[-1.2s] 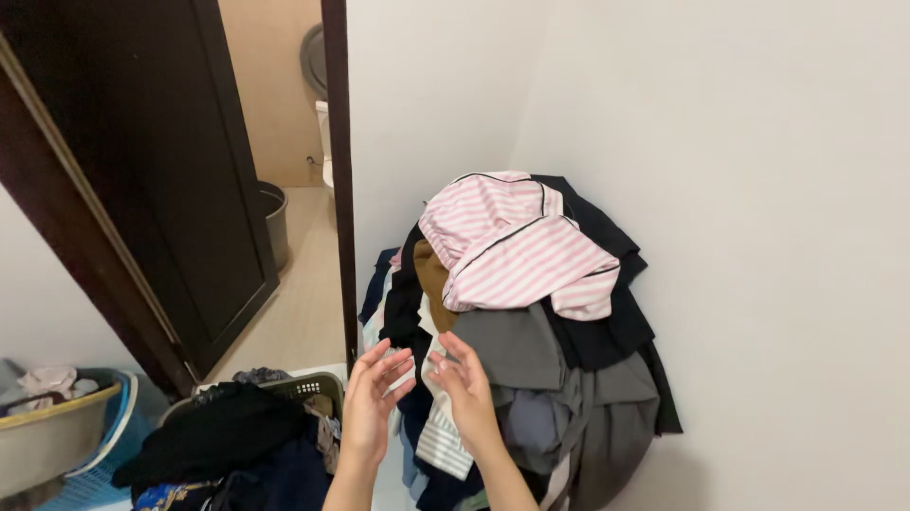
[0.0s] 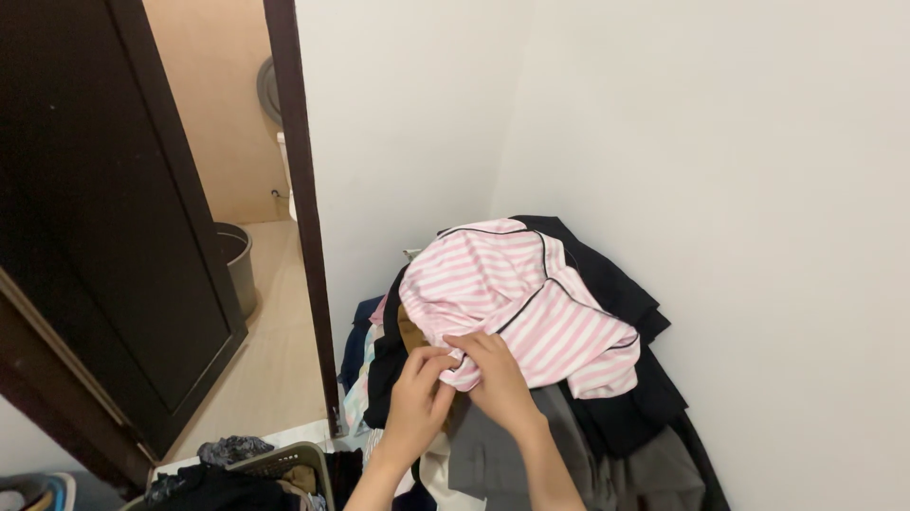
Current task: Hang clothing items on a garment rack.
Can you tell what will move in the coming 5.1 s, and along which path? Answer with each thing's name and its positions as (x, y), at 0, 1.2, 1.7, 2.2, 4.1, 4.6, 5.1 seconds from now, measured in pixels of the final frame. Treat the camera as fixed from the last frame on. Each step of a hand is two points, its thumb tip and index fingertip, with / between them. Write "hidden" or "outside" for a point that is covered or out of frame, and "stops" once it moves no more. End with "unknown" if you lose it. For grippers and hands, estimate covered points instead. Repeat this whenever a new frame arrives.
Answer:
pink and white striped garment: (512, 307) (388, 469) (395, 429) (396, 427) hidden outside outside
black trousers: (609, 288) (609, 288) (609, 288) (601, 288) hidden outside outside
left hand: (450, 381)/(453, 362) (322, 495)/(362, 403) (398, 421)/(388, 388) (402, 422)/(389, 387) unknown
right hand: (464, 377)/(447, 338) (421, 460)/(402, 407) (530, 345)/(544, 309) (574, 313)/(578, 291) unknown

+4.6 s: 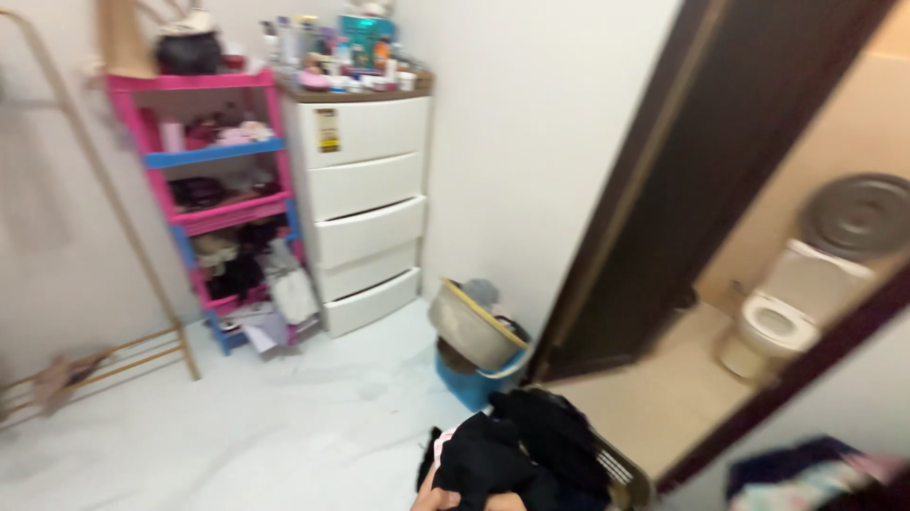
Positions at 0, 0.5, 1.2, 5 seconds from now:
pink and white striped garment: (442, 444) (315, 477) (212, 463) (104, 276)
black trousers: (483, 463) (365, 474) (276, 412) (113, 212)
left hand: (451, 497)/(459, 444) outside/(331, 462) (252, 461)/(237, 444) (81, 230)/(86, 250)

